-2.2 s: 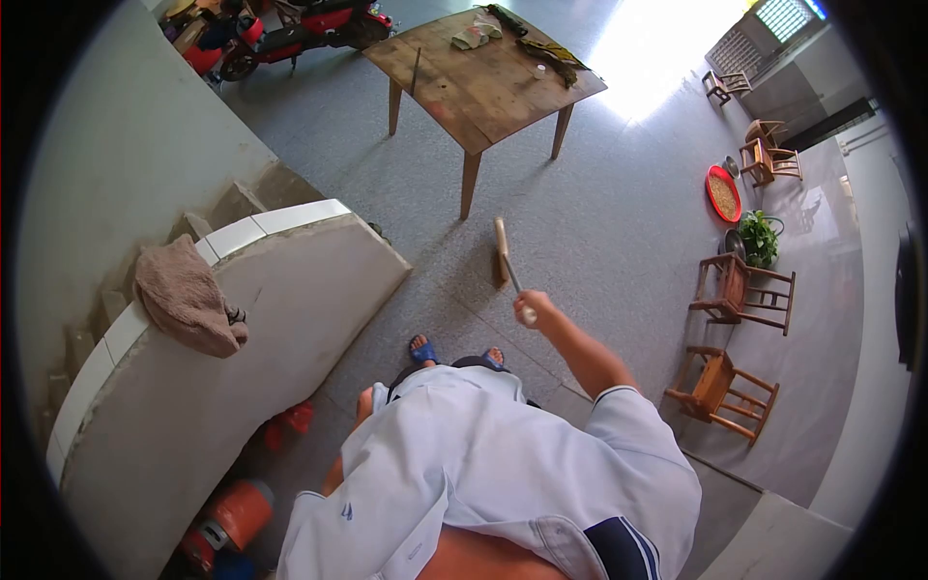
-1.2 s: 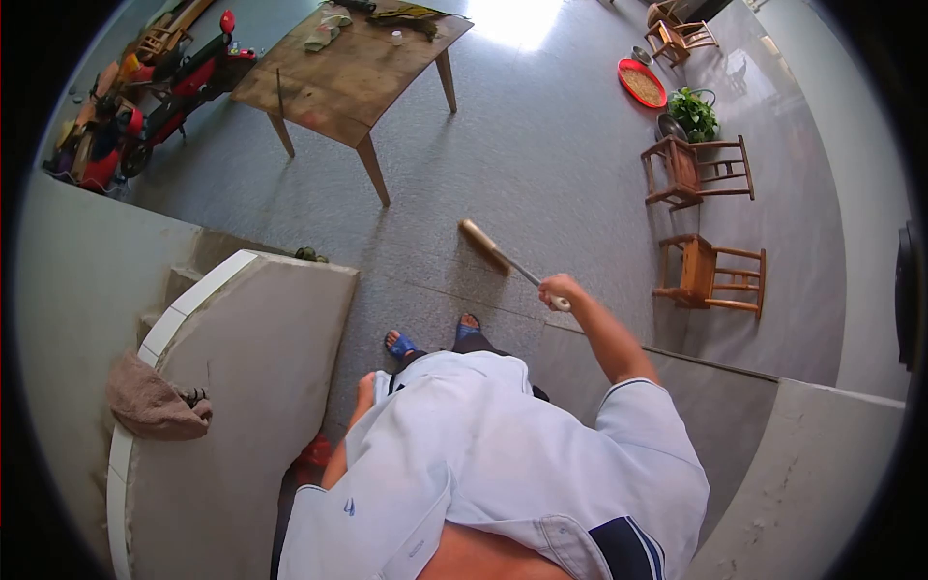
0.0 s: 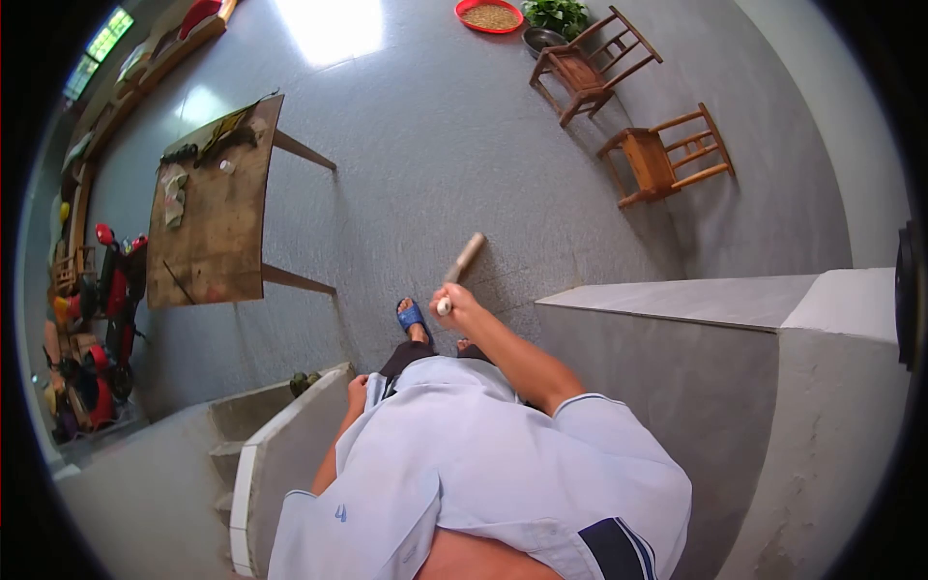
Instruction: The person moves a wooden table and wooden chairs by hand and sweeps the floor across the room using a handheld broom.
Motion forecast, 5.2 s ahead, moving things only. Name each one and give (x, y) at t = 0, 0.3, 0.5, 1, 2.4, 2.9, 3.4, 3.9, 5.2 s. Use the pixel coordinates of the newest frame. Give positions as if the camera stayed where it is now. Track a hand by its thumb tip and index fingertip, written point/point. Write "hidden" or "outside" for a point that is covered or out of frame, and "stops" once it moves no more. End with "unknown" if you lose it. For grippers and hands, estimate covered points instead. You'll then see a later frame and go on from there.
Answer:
broom with white handle: (463, 262) (428, 213) (464, 227) (518, 256) (512, 167) (580, 205) (549, 185) (500, 155) (317, 360)
left hand: (372, 379)/(373, 379) (350, 353)/(351, 353) (350, 334)/(351, 333) (366, 319)/(369, 320) (398, 268)/(398, 270) (412, 260)/(410, 262) (393, 274)/(393, 276) (406, 281)/(405, 284) (414, 396)/(415, 395)
right hand: (441, 291)/(446, 293) (460, 266)/(466, 272) (487, 284)/(491, 292) (480, 258)/(482, 258) (519, 207)/(527, 213) (588, 240)/(594, 246) (513, 206)/(516, 205) (524, 205)/(533, 209) (361, 328)/(363, 324)

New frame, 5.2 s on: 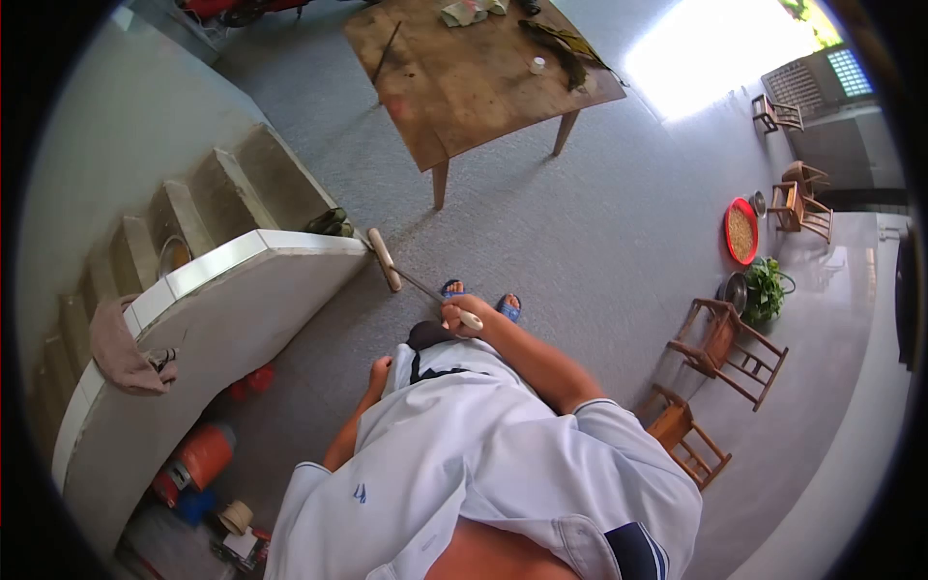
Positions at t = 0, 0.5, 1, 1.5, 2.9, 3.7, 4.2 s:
broom with white handle: (394, 270) (584, 265) (664, 269) (637, 210) (754, 219) (744, 413) (700, 443)
left hand: (397, 363)/(396, 361) (426, 344)/(422, 342) (457, 309)/(455, 307) (446, 262)/(448, 261) (539, 197)/(538, 199) (630, 252)/(629, 253) (659, 272)/(655, 270)
right hand: (448, 302)/(455, 305) (613, 311)/(618, 314) (623, 307)/(626, 308) (629, 230)/(634, 233) (667, 255)/(665, 253) (669, 404)/(670, 394) (605, 463)/(603, 462)

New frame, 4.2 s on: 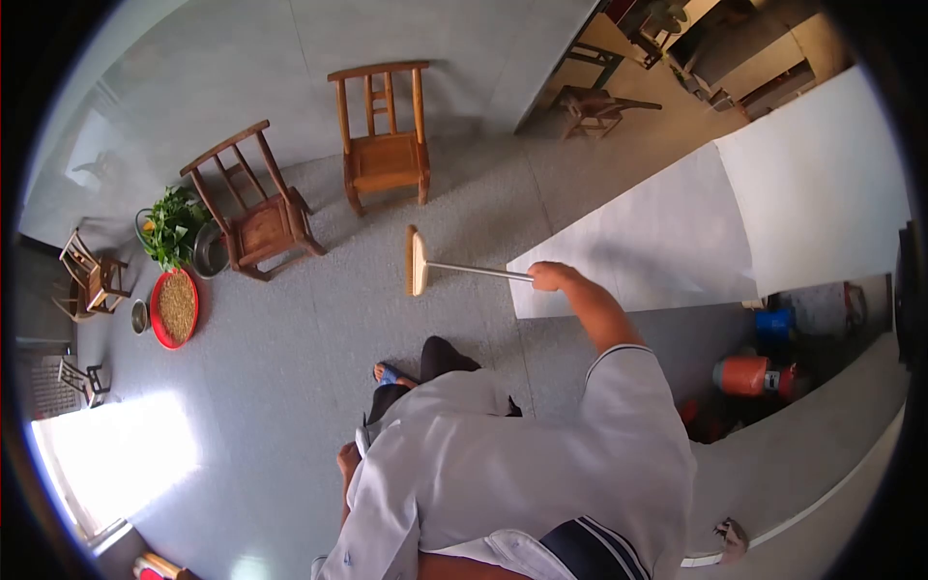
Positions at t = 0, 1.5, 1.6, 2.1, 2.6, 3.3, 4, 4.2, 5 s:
broom with white handle: (435, 265) outside stops
left hand: (355, 443)/(355, 441) (437, 455)/(436, 453) (454, 467)/(452, 463) (516, 514)/(513, 512) (527, 533)/(525, 532) outside/(535, 576) (529, 574)/(524, 568) (525, 572)/(518, 564) (508, 533)/(497, 530)
right hand: (538, 283)/(536, 281) (440, 333)/(432, 331) (425, 337)/(416, 335) (392, 465)/(388, 463) (364, 554)/(363, 551) outside outside outside outside

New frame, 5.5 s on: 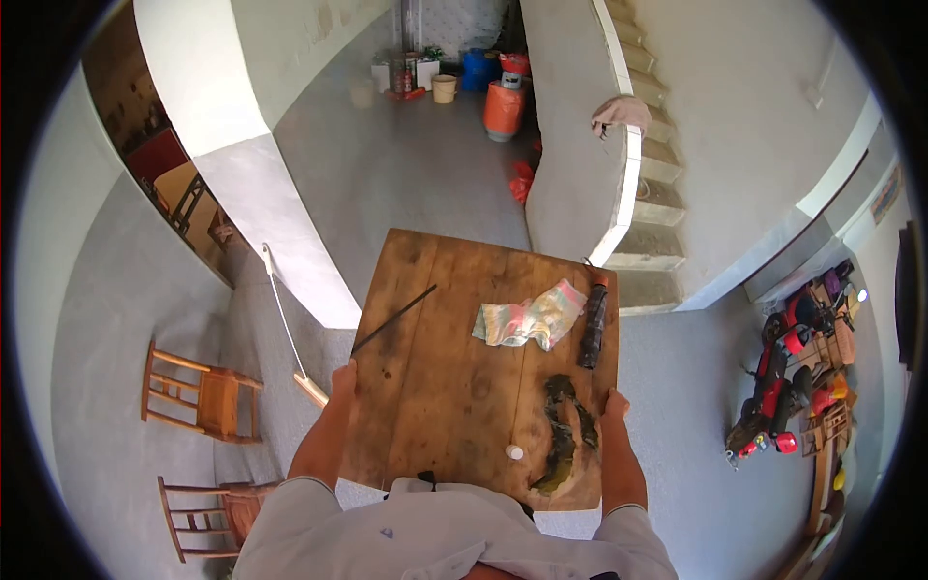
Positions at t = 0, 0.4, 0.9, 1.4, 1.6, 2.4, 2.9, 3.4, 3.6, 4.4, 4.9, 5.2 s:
square wooden table: (483, 365) (480, 365) (476, 366) (473, 366) (473, 371) (470, 371) (464, 380) (461, 386) (441, 398) stops
left hand: (355, 357)/(359, 370) (350, 361)/(356, 374) (353, 370)/(360, 380) (355, 366)/(359, 377) (354, 366)/(358, 376) (352, 372)/(355, 376) (403, 461)/(394, 457) (437, 490)/(433, 491) (430, 499)/(429, 498) (442, 575)/(444, 573) outside outside
right hand: (613, 393)/(608, 395) (601, 383)/(599, 389) (603, 385)/(596, 385) (598, 381)/(596, 381) (601, 382)/(598, 382) (603, 382)/(596, 381) (600, 386)/(596, 382) (596, 387)/(596, 380) (597, 395)/(606, 387) (446, 532)/(441, 527) (387, 563)/(384, 559) (302, 548)/(297, 544)

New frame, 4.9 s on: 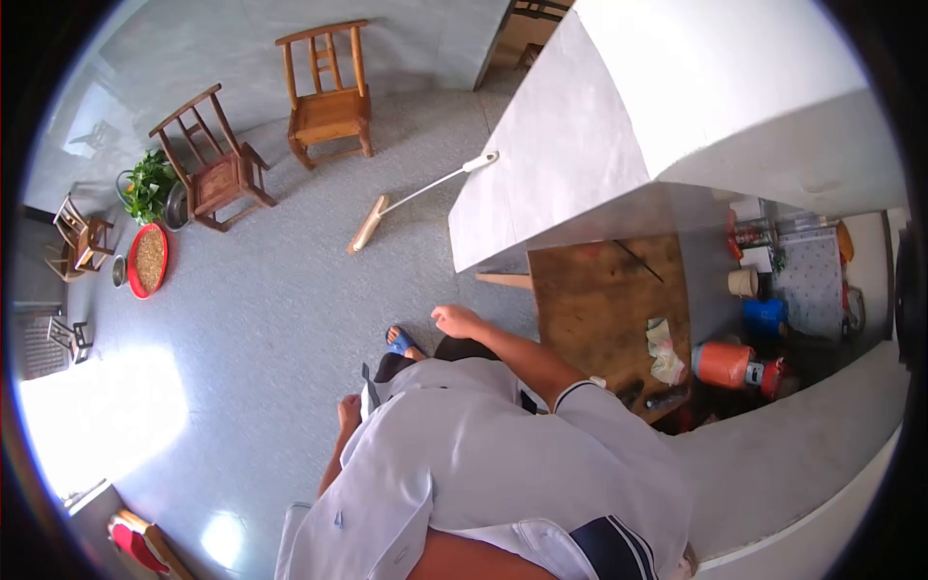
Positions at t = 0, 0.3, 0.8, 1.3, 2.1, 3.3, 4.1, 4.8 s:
broom with white handle: (389, 209) (389, 209) (385, 214) (392, 222) (299, 278) (311, 255) (479, 155) (409, 145)
left hand: (361, 397)/(361, 398) (350, 403)/(351, 403) (342, 382)/(344, 382) (334, 372)/(337, 373) (328, 402)/(330, 402) (324, 341)/(325, 342) (293, 271)/(294, 277) (290, 199)/(291, 203)
right hand: (442, 320)/(437, 315) (430, 217)/(430, 210) (462, 194)/(465, 195) (442, 259)/(444, 263) (305, 298)/(313, 297) (365, 234)/(369, 237) (433, 160)/(432, 160) (421, 127)/(417, 131)

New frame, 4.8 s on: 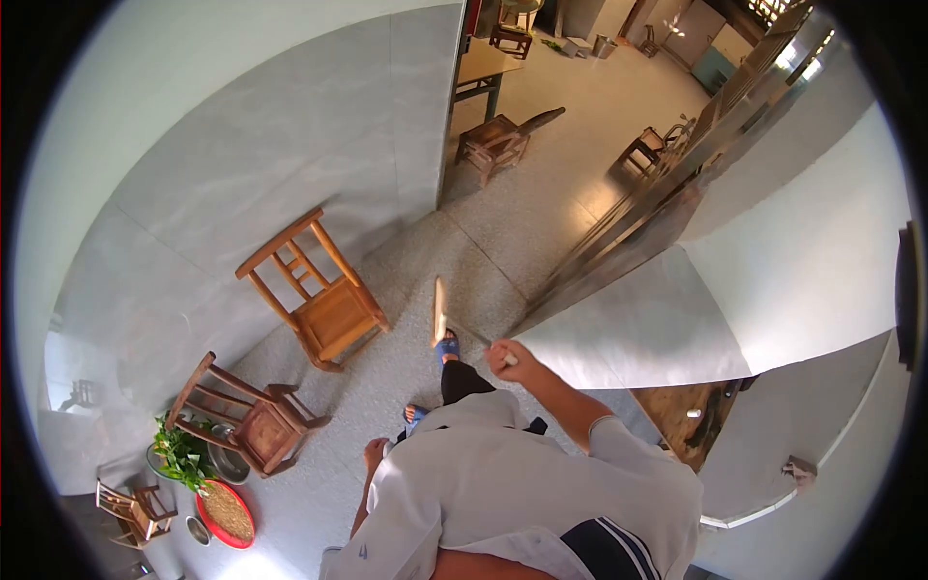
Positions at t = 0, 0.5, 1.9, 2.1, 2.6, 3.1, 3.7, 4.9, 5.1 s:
broom with white handle: (448, 320) (489, 241) (425, 226) (401, 240) (452, 230) (460, 219) (421, 212) (459, 226) (485, 242)
light orange-brown wooden chair: (325, 306) (325, 306) (325, 306) (325, 306) (326, 303) (333, 308) (357, 340) (374, 318) (395, 298)
left hand: (385, 441)/(385, 441) (366, 447)/(366, 449) (344, 363)/(346, 368) (311, 325)/(310, 328) (289, 245)/(280, 232) (303, 263)/(294, 258) (350, 346)/(353, 337) (367, 296)/(361, 286) (385, 270)/(380, 263)
right hand: (494, 344)/(490, 347) (482, 276)/(483, 277) (428, 277)/(431, 282) (444, 271)/(443, 277) (470, 286)/(472, 292) (458, 263)/(459, 268) (441, 226)/(439, 229) (480, 282)/(478, 287) (497, 293)/(497, 297)

